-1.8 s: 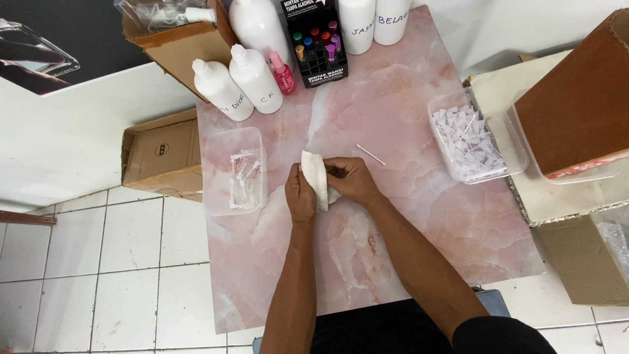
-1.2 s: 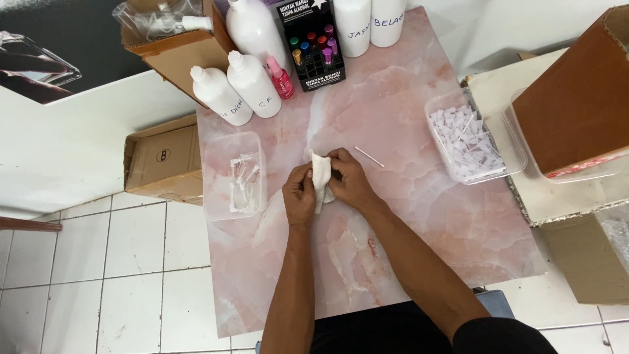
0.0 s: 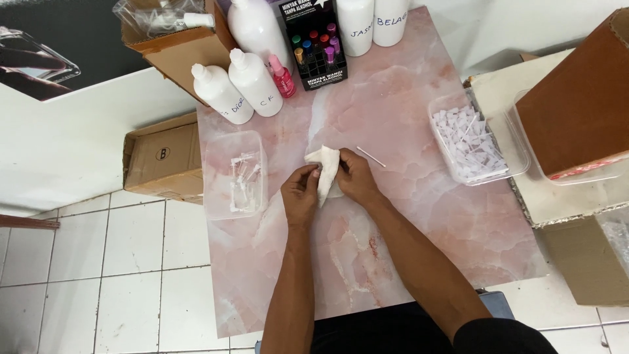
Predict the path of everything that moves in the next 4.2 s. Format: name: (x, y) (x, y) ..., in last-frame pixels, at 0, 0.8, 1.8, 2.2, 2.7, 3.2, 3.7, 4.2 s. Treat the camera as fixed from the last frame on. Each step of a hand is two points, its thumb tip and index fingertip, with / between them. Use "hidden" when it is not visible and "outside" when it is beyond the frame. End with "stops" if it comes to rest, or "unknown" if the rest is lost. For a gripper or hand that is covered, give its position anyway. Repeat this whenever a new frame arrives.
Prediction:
white cloth: (327, 171) (325, 172) (355, 178) (344, 196) (336, 195) stops
small clear glass vial: (317, 168) hidden (329, 180) (326, 192) (322, 190) stops
left hand: (315, 169)/(317, 164) (327, 176)/(323, 169) (327, 185)/(323, 175) (325, 188)/(329, 181) (323, 189)/(327, 177) (323, 188)/(323, 177) (324, 188)/(327, 179) (322, 189)/(324, 172)
right hand: (332, 163)/(327, 165) (334, 160)/(326, 165) (387, 161)/(356, 161) (336, 186)/(340, 175) (334, 183)/(332, 176) (331, 184)/(330, 180) stops

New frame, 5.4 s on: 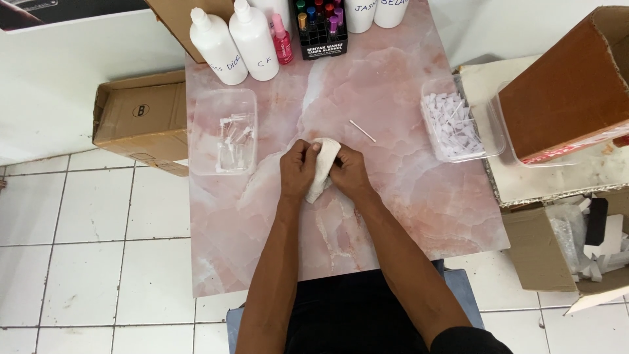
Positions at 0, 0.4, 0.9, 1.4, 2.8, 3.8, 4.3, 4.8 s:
white cloth: (323, 166) (328, 161) (325, 159) (325, 162) (324, 157) (322, 153) (331, 149) (328, 151)
left hand: (314, 144)/(315, 152) (319, 147)/(323, 136) (321, 154)/(315, 138) (323, 156)/(320, 146) (315, 148)/(315, 143) (322, 155)/(322, 148) (309, 144)/(318, 141) (322, 153)/(316, 144)
right hand: (322, 156)/(319, 157) (329, 151)/(324, 154) (328, 147)/(322, 143) (331, 150)/(324, 145) (323, 150)/(322, 163) (323, 149)/(320, 144) (334, 145)/(329, 145) (324, 150)/(322, 146)

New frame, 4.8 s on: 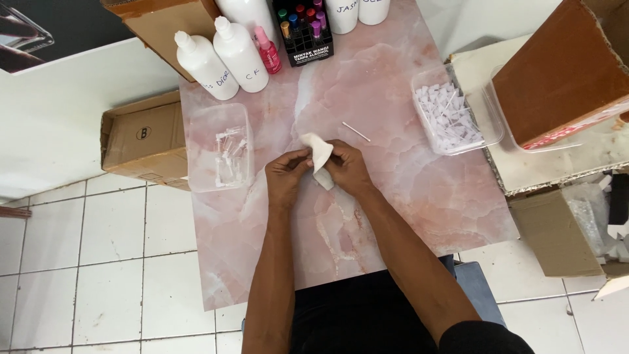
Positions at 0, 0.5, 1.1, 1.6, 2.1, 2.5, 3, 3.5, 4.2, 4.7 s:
left hand: (315, 159)/(309, 151) (323, 165)/(314, 158) (310, 159)/(307, 139) (301, 152)/(294, 149) (310, 158)/(306, 149) (306, 153)/(309, 153) (302, 146)/(309, 162) (311, 157)/(310, 148) (316, 162)/(312, 151) (310, 163)/(312, 151)
right hand: (316, 156)/(313, 152) (325, 151)/(318, 151) (329, 145)/(318, 142) (314, 156)/(313, 161) (313, 157)/(313, 160) (315, 158)/(311, 158) (314, 160)/(309, 165) (315, 157)/(317, 167) (315, 157)/(315, 156) (319, 153)/(316, 159)

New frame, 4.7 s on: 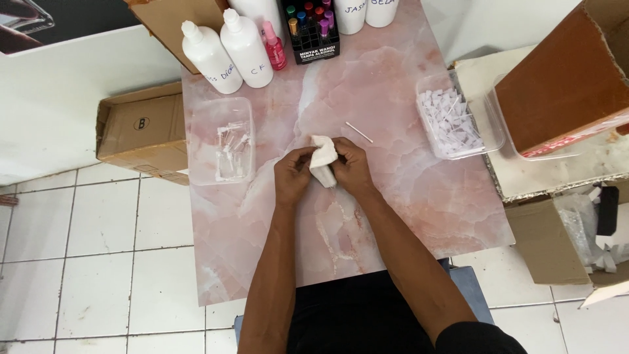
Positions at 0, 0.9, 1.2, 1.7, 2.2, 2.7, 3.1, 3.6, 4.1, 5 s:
left hand: (313, 160)/(315, 148) (322, 164)/(316, 156) (321, 162)/(316, 153) (315, 157)/(309, 145) (317, 161)/(317, 146) (306, 154)/(306, 145) (309, 153)/(313, 143) (308, 146)/(315, 158) (313, 151)/(318, 145) (320, 156)/(315, 147)
right hand: (323, 150)/(320, 156) (324, 152)/(320, 152) (323, 152)/(321, 151) (317, 154)/(314, 154) (322, 150)/(319, 152) (316, 158)/(307, 148) (318, 149)/(319, 162) (319, 153)/(314, 155) (324, 152)/(317, 155) (325, 152)/(318, 145)

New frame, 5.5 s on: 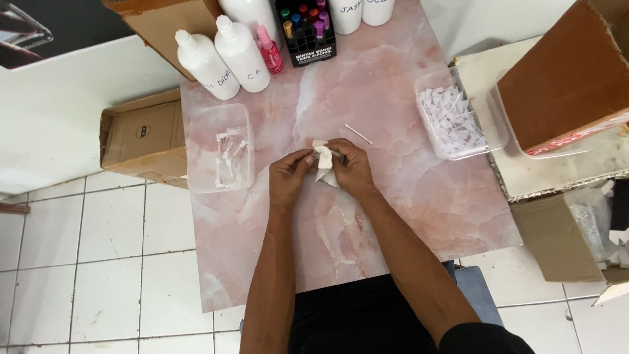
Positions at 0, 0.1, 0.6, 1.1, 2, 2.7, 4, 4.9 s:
white cloth: (324, 162) (323, 162) (320, 162) (316, 166) (320, 163) (326, 166) (321, 176) (320, 175)
small clear glass vial: (313, 155) (313, 157) hidden hidden (304, 162) (308, 162) (300, 163) hidden
right hand: (329, 154)/(320, 149) (329, 153)/(320, 149) (322, 154)/(313, 150) (319, 162)/(304, 151) (324, 159)/(316, 161) (327, 154)/(316, 155) (319, 162)/(310, 150) (315, 158)/(311, 152)

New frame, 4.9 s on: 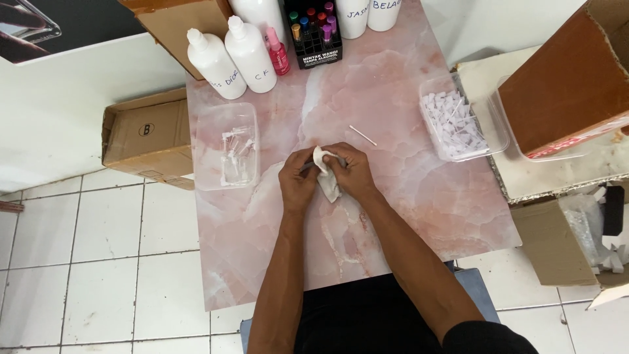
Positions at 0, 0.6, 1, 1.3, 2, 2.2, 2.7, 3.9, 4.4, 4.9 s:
white cloth: (326, 173) (323, 173) (322, 175) (324, 179) (323, 162) (324, 169) (323, 172) (376, 135) (334, 170) (333, 168)
small clear glass vial: hidden hidden hidden hidden (297, 156) (303, 162) (293, 158) (297, 159) (312, 157) (312, 159)
left hand: (321, 162)/(315, 147) (319, 162)/(316, 150) (311, 162)/(308, 144) (317, 162)/(314, 145) (301, 161)/(296, 148) (305, 166)/(303, 153) (290, 160)/(289, 150) (295, 161)/(291, 151) (318, 165)/(310, 148) (318, 165)/(313, 150)
right hand: (323, 156)/(318, 150) (322, 155)/(317, 149) (321, 155)/(316, 152) (316, 162)/(318, 150) (332, 144)/(326, 140) (331, 143)/(326, 138) (329, 148)/(323, 141) (382, 118)/(378, 119) (324, 160)/(323, 152) (322, 165)/(320, 159)

